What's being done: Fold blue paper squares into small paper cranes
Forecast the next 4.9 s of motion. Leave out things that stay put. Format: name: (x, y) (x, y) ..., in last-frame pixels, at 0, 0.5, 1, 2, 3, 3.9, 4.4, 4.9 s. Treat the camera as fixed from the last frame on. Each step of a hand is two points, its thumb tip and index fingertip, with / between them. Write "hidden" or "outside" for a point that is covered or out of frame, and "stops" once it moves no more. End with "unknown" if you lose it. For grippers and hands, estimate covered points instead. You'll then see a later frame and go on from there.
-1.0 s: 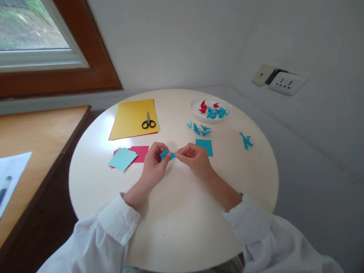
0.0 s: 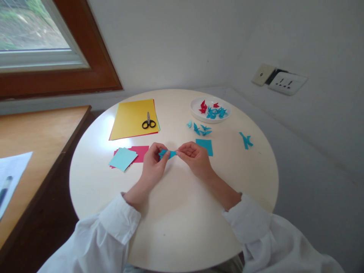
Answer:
folded blue origami paper: (168, 154) (169, 155) (172, 156) (177, 152) (176, 151) (175, 149) (176, 150) (175, 153)
left hand: (170, 151)/(166, 151) (170, 152)/(167, 152) (172, 155)/(170, 156) (174, 156)/(173, 158) (176, 157)/(169, 152) (174, 156)/(168, 150) (171, 157)/(170, 153) (174, 154)/(169, 153)
right hand: (175, 152)/(180, 150) (176, 152)/(181, 152) (172, 157)/(175, 150) (177, 153)/(178, 152) (178, 152)/(171, 152) (184, 153)/(170, 149) (178, 151)/(178, 147) (176, 153)/(178, 147)

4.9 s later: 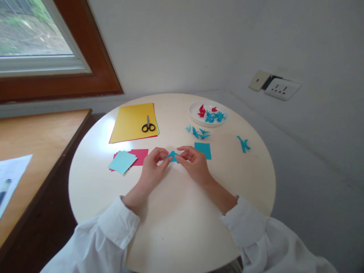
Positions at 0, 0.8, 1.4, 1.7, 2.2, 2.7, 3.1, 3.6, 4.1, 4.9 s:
left hand: (172, 157)/(168, 156) (170, 157)/(171, 158) (173, 160)/(172, 162) (174, 158)/(173, 160) (174, 158)/(174, 161) (174, 160)/(172, 162) (174, 161)/(172, 164) (174, 158)/(170, 157) (173, 160)/(171, 158) (176, 159)/(172, 160)
right hand: (175, 156)/(177, 150) (179, 151)/(180, 148) (175, 160)/(179, 158) (174, 159)/(177, 158) (176, 156)/(180, 159) stops

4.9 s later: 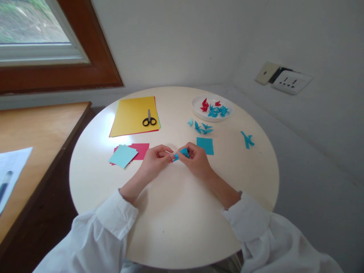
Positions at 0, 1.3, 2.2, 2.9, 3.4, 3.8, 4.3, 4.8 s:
folded blue origami paper: (181, 154) (175, 148) (173, 149) (169, 152) stops
left hand: (177, 154)/(173, 155) (170, 151)/(166, 150) (170, 152)/(168, 151) (173, 152)/(173, 150) (172, 153)/(173, 152) (171, 152)/(171, 153) stops
right hand: (179, 153)/(183, 156) (178, 150)/(176, 149) (175, 151)/(172, 153) (176, 150)/(173, 152) (174, 153)/(175, 153) (175, 151)/(176, 152) stops

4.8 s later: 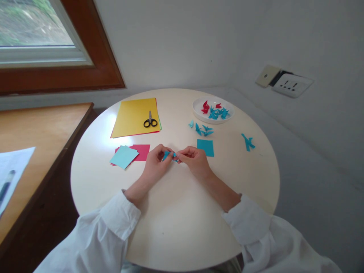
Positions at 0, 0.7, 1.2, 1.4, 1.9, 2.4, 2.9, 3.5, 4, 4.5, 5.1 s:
left hand: (173, 154)/(171, 155) (170, 152)/(169, 153) (172, 154)/(170, 154) (172, 153)/(171, 154) (172, 153)/(171, 154) (174, 153)/(172, 151) (174, 157)/(176, 149) (173, 159)/(177, 147) (175, 156)/(177, 150) (171, 149)/(171, 146) (171, 152)/(167, 141)

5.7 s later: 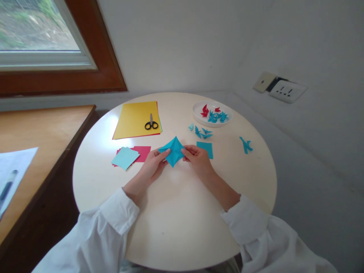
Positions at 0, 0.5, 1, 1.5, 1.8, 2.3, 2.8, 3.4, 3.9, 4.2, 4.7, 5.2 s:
left hand: (172, 150)/(172, 152) (170, 149)/(176, 152) (171, 156)/(173, 146) (168, 151)/(169, 150) (171, 153)/(167, 152) (175, 157)/(173, 151) (176, 157)/(173, 155) (170, 157)/(169, 151) (174, 157)/(175, 152) stops
right hand: (180, 149)/(180, 149) (182, 147)/(181, 147) (185, 146)/(184, 143) (179, 149)/(177, 145) (179, 150)/(177, 149) (177, 154)/(176, 155) (177, 155)/(178, 156) (176, 154)/(179, 154) (178, 152)/(182, 148) (177, 154)/(180, 147) (178, 153)/(178, 151) (177, 155)/(177, 151)

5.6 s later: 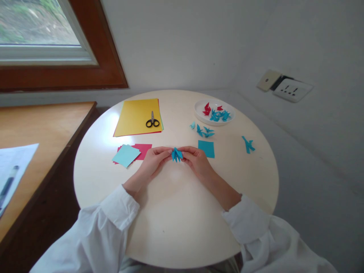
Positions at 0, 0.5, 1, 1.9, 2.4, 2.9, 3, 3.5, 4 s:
left hand: (174, 151)/(176, 152) (175, 153)/(173, 152) (173, 150)/(170, 151) (172, 150)/(170, 152) (173, 150)/(170, 152) (170, 148)/(169, 150) (170, 148)/(169, 150) (171, 149)/(168, 150) (172, 150)/(166, 148)

